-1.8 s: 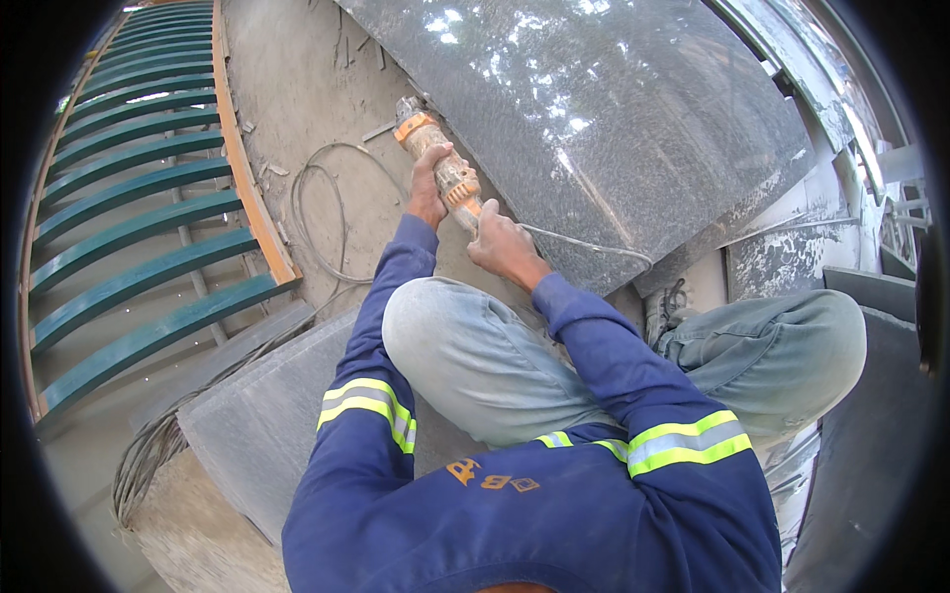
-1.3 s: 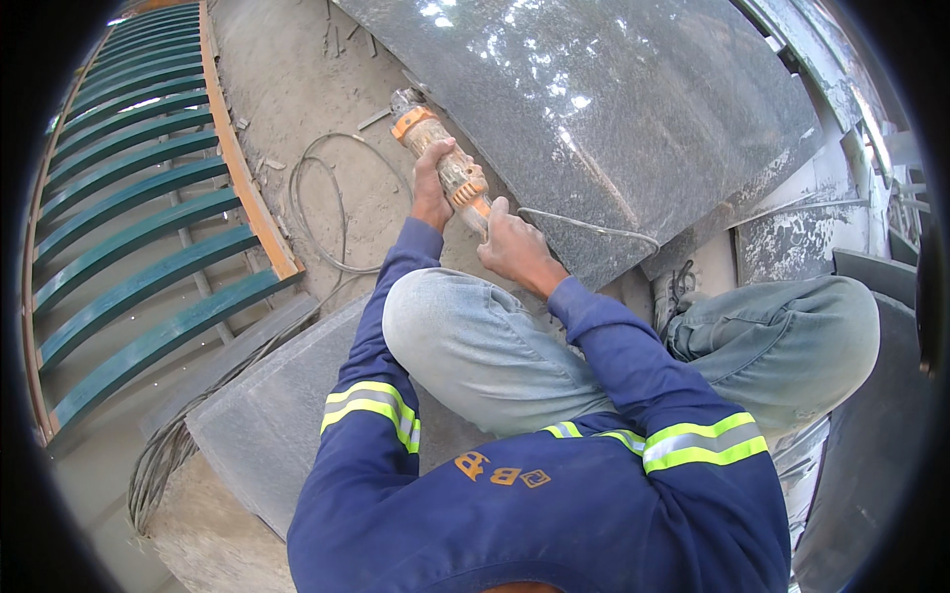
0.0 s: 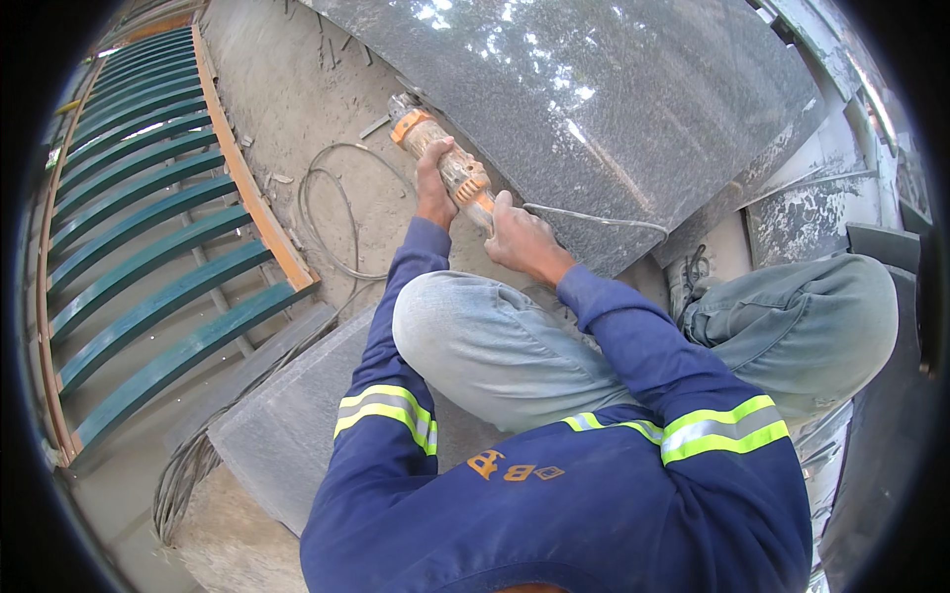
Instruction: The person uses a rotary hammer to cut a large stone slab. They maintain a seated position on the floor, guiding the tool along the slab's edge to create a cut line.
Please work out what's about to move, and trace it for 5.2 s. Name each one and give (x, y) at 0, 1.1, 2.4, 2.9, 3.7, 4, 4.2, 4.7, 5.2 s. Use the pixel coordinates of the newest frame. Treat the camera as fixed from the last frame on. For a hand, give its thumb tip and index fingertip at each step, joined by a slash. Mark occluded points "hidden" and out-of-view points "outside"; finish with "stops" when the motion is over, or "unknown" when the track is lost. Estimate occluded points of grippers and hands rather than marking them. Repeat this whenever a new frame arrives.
right hand: (496, 238)/(506, 215) (500, 249)/(510, 226) (502, 244)/(511, 222) (494, 225)/(503, 204) (508, 247)/(517, 225) (503, 235)/(511, 215) (500, 231)/(508, 210) (510, 254)/(519, 231) (507, 235)/(512, 215)

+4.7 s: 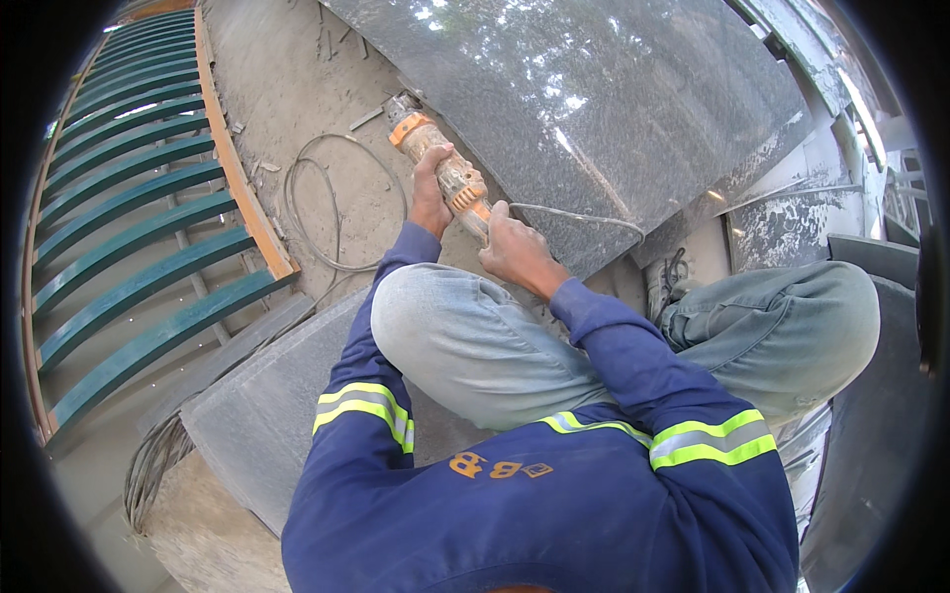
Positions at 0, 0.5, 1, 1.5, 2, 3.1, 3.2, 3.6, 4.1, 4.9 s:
orange and grey corded power tool: (448, 169) (446, 159) (450, 171) (448, 165) (451, 172) (449, 166) (453, 171) (456, 181) (446, 164) (459, 186)
left hand: (447, 146)/(454, 150) (444, 137)/(451, 141) (449, 147)/(456, 152) (445, 143)/(453, 148) (448, 147)/(456, 152) (446, 142)/(455, 147) (450, 148)/(458, 153) (453, 156)/(462, 163) (444, 140)/(452, 145) (455, 161)/(464, 167)
right hand: (491, 249)/(501, 227) (489, 230)/(495, 211) (492, 248)/(503, 228) (489, 241)/(499, 220) (493, 248)/(502, 226) (492, 240)/(499, 221) (494, 248)/(504, 228) (497, 259)/(508, 237) (490, 235)/(495, 216) (499, 265)/(509, 244)

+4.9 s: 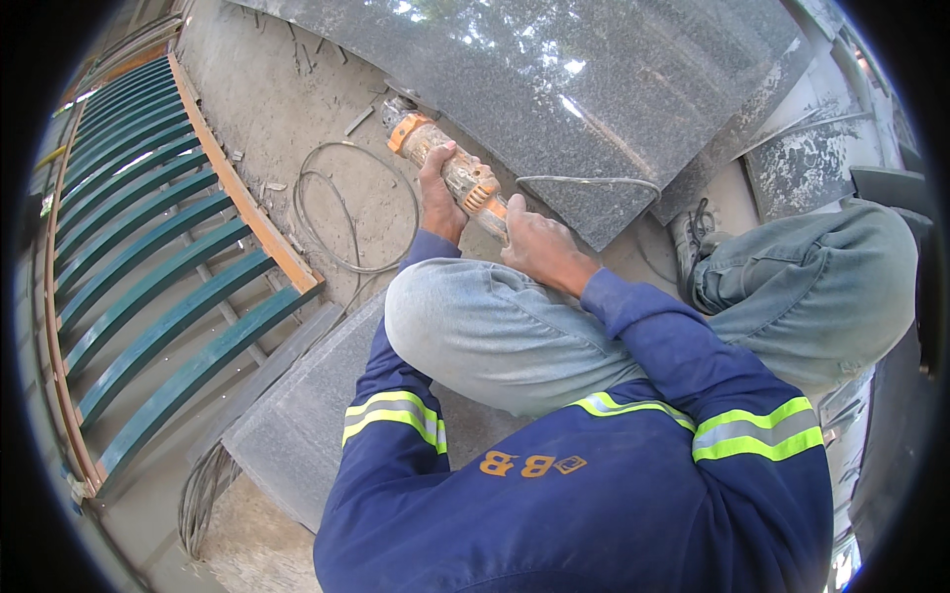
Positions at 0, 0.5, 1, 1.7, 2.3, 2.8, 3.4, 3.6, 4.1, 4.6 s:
orange and grey corded power tool: (459, 170) (464, 177) (452, 161) (445, 154) (455, 165) (448, 154) (458, 170) (454, 162) (461, 173) (453, 160)
left hand: (449, 146)/(460, 150) (454, 150)/(465, 154) (443, 136)/(452, 140) (437, 130)/(448, 135) (447, 141)/(459, 146) (439, 131)/(449, 134) (450, 145)/(459, 149) (447, 140)/(456, 142) (452, 147)/(463, 151) (445, 137)/(455, 140)
right hand: (514, 244)/(521, 221) (519, 253)/(525, 229) (507, 231)/(513, 209) (501, 223)/(505, 201) (511, 237)/(518, 215) (503, 222)/(507, 201) (513, 242)/(521, 218) (508, 235)/(515, 211) (518, 245)/(524, 223) (509, 232)/(515, 209)

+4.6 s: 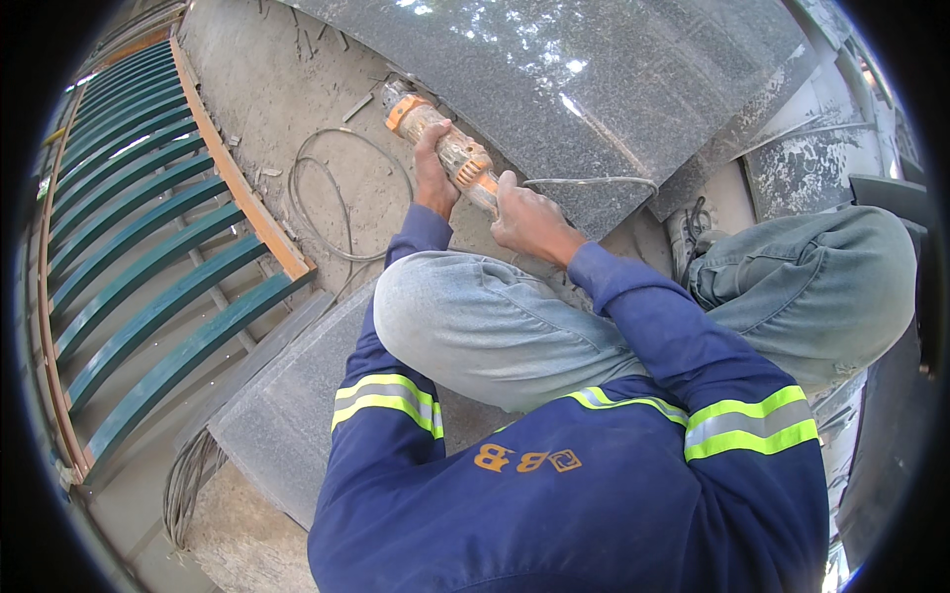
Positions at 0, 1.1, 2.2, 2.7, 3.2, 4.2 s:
orange and grey corded power tool: (451, 148) (458, 154) (467, 170) (459, 153) (467, 167) (475, 175)
left hand: (445, 124)/(455, 129) (451, 130)/(459, 134) (460, 142)/(468, 146) (452, 129)/(461, 132) (461, 142)/(468, 146) (468, 148)/(475, 151)
right hand: (504, 222)/(511, 199) (510, 229)/(518, 206) (523, 247)/(530, 224) (513, 224)/(518, 205) (524, 243)/(530, 222) (528, 254)/(537, 231)

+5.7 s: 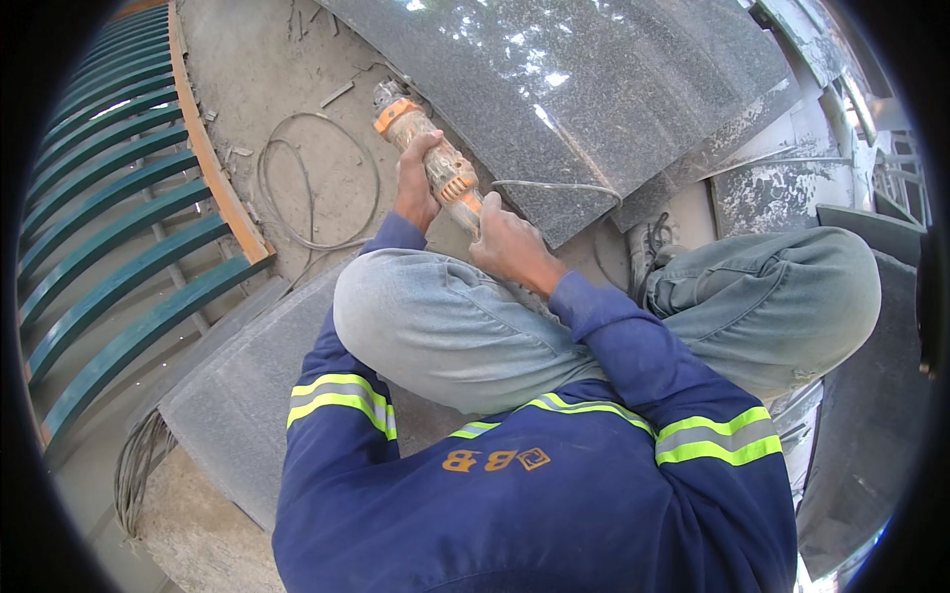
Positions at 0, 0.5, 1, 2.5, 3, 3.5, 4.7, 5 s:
orange and grey corded power tool: (439, 162) (443, 161) (443, 165) (441, 170) (443, 171) (445, 177) (444, 172) (451, 181)
left hand: (436, 133)/(441, 137) (439, 135)/(446, 140) (441, 139)/(447, 144) (436, 144)/(443, 149) (436, 143)/(445, 149) (439, 146)/(445, 151) (441, 144)/(446, 148) (447, 153)/(452, 158)
right hand: (482, 241)/(493, 219) (486, 240)/(498, 218) (488, 248)/(500, 225) (490, 249)/(497, 228) (488, 251)/(498, 228) (488, 256)/(500, 233) (493, 250)/(501, 230) (495, 265)/(507, 242)

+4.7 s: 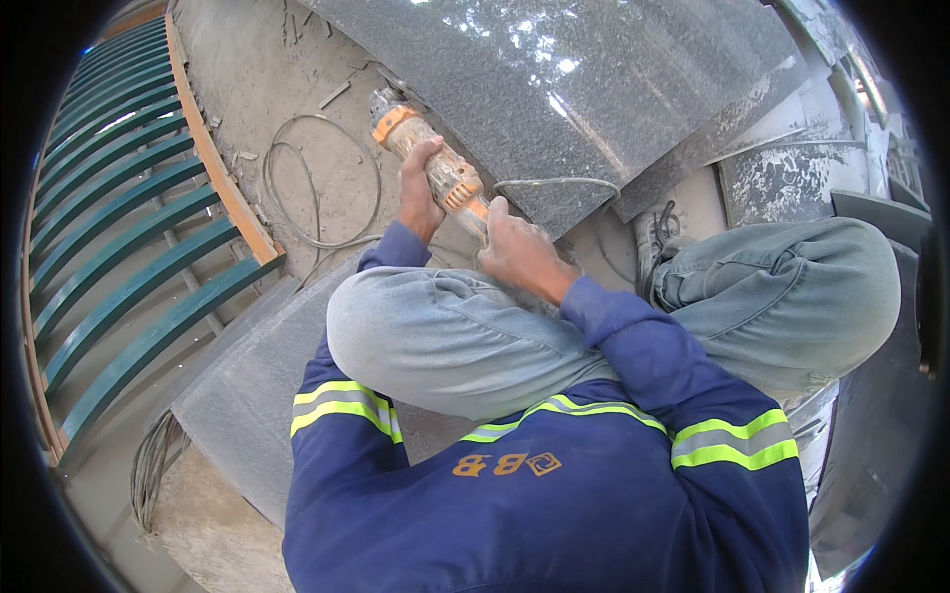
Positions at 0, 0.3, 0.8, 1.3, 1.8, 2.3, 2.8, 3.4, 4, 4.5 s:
orange and grey corded power tool: (441, 168) (448, 176) (447, 173) (450, 176) (444, 169) (449, 175) (446, 171) (449, 174) (454, 183) (450, 175)
right hand: (494, 245)/(501, 224) (496, 261)/(508, 236) (493, 255)/(506, 230) (496, 258)/(508, 233) (492, 244)/(500, 223) (495, 257)/(505, 232) (494, 251)/(505, 226) (497, 256)/(507, 230) (500, 266)/(511, 242) (497, 254)/(506, 231)

